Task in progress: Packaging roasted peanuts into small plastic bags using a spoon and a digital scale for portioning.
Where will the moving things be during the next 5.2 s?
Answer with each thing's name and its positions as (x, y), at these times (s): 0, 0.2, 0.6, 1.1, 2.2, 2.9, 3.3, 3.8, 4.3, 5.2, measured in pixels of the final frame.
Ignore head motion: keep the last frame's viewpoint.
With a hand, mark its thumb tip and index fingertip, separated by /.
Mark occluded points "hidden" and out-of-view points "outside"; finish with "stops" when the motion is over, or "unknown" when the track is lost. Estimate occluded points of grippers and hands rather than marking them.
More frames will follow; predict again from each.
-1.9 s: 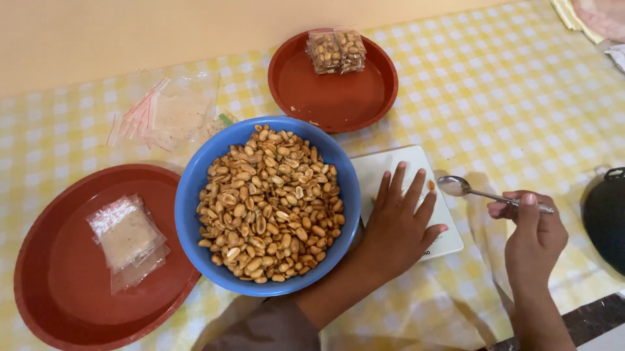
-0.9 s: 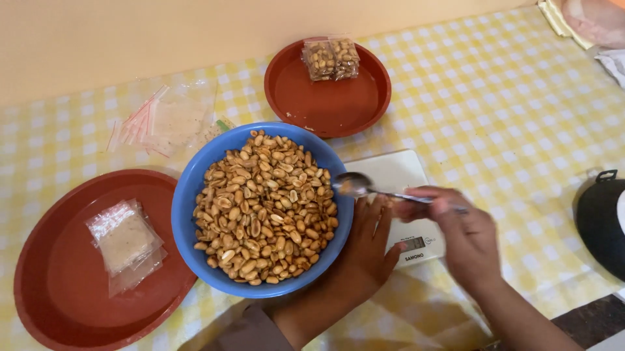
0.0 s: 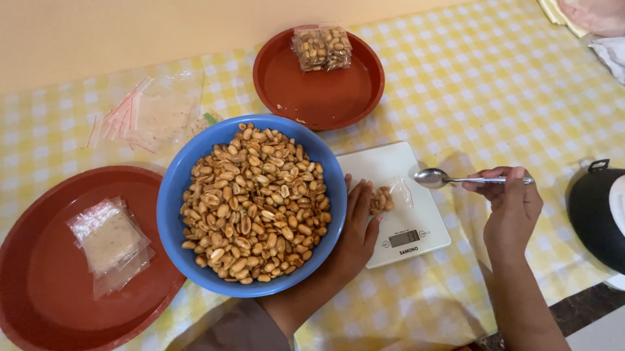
metal spoon: (469, 179) (462, 184) (442, 189) (436, 186) (443, 187) (460, 178) (367, 186) (466, 166) (450, 193) (431, 190)
left hand: (378, 215)/(371, 186) (375, 213)/(372, 184) (370, 211)/(383, 194) (374, 209)/(383, 193) (370, 211)/(379, 192) (376, 211)/(377, 188) (379, 210)/(382, 189) (377, 212)/(385, 195) stops
right hand: (518, 169)/(488, 177) (513, 170)/(480, 179) (483, 174)/(456, 184) (473, 173)/(452, 182) (475, 169)/(458, 180) (499, 165)/(479, 176) (417, 177)/(385, 184) (518, 159)/(485, 163) (487, 179)/(462, 188) (462, 180)/(446, 187)

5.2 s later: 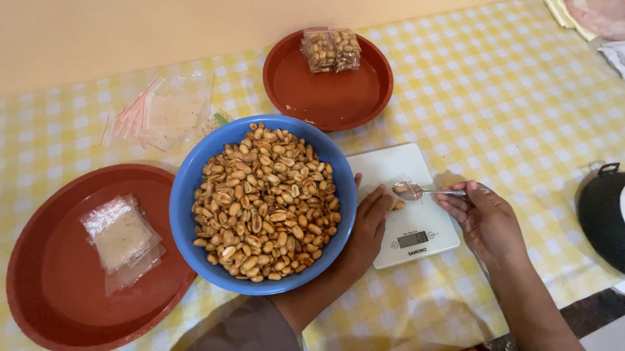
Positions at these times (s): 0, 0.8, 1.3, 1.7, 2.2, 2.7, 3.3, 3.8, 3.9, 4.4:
metal spoon: (438, 191) (469, 193) (375, 203) (451, 194) (418, 210) (415, 213) (443, 203) (440, 203) (437, 203) (466, 198)
left hand: (381, 210)/(392, 198) (382, 209)/(391, 193) (389, 217)/(394, 192) (389, 216)/(381, 202) (389, 216)/(377, 190) (386, 214)/(373, 188) (388, 217)/(382, 195) (388, 217)/(384, 202) (388, 217)/(384, 200) (387, 217)/(385, 196)
right hand: (470, 181)/(454, 187) (506, 185)/(488, 191) (430, 208)/(396, 202) (497, 202)/(467, 199) (450, 229)/(432, 219) (448, 232)/(430, 222) (480, 218)/(459, 211) (472, 214)/(454, 210) (471, 214)/(453, 210) (512, 212)/(493, 207)

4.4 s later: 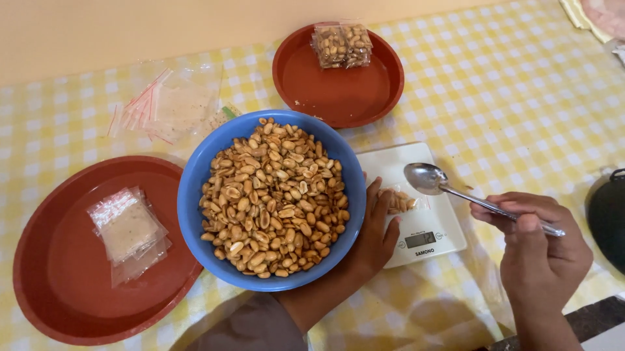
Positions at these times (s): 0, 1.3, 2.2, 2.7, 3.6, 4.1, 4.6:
metal spoon: (476, 200) (492, 195) (323, 274) stops
small clear zip bag with a few peanuts: (406, 200) (407, 201) (406, 199) (406, 202) (423, 222) (425, 229) (433, 252)
left hand: (395, 217)/(392, 196) (398, 218)/(397, 193) (400, 220)/(398, 197) (401, 217)/(398, 197) (416, 226)/(413, 216) (416, 227)/(414, 223) (430, 249)/(431, 243)
right hand: (525, 216)/(505, 210) (542, 186)/(524, 193) (413, 195)/(425, 178) (415, 199)/(420, 188) (434, 217)/(449, 196) (419, 229)/(424, 226) (437, 257)/(441, 246)

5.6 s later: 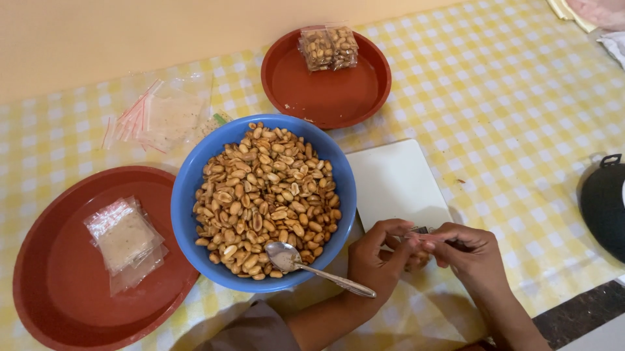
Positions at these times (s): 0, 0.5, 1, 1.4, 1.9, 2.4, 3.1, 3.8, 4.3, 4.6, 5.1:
small clear zip bag with a few peanuts: (419, 249) (418, 245) (418, 242) (420, 248) (423, 252) (422, 253) (423, 255) (421, 247) (432, 237) (427, 230) (425, 231)
left hand: (414, 239)/(412, 227) (410, 237)/(403, 221) (411, 237)/(402, 220) (415, 244)/(403, 224) (417, 247)/(400, 236) (417, 248)/(406, 229) (420, 250)/(403, 233) (404, 240)/(395, 228) (429, 255)/(413, 219) (421, 247)/(407, 216) (422, 250)/(409, 215)
right hand: (428, 242)/(422, 240) (429, 241)/(423, 237) (434, 240)/(431, 239) (426, 246)/(421, 243) (424, 249)/(423, 248) (426, 249)/(425, 244) (428, 250)/(441, 253) (423, 252)/(416, 240) (429, 244)/(425, 242) (429, 249)/(423, 228) (429, 248)/(427, 224)

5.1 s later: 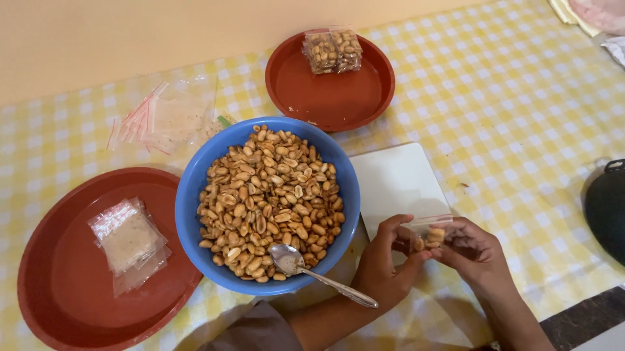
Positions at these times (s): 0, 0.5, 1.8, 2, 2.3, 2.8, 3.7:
left hand: (425, 253)/(412, 218) (425, 250)/(411, 220) (438, 267)/(425, 223) (431, 255)/(413, 216) (421, 250)/(408, 212) (419, 250)/(405, 214) (420, 247)/(411, 216)
right hand: (432, 251)/(430, 227) (436, 248)/(437, 238) (441, 239)/(445, 222) (439, 249)/(442, 216) (431, 250)/(438, 218) (431, 250)/(442, 208) (441, 238)/(448, 206)

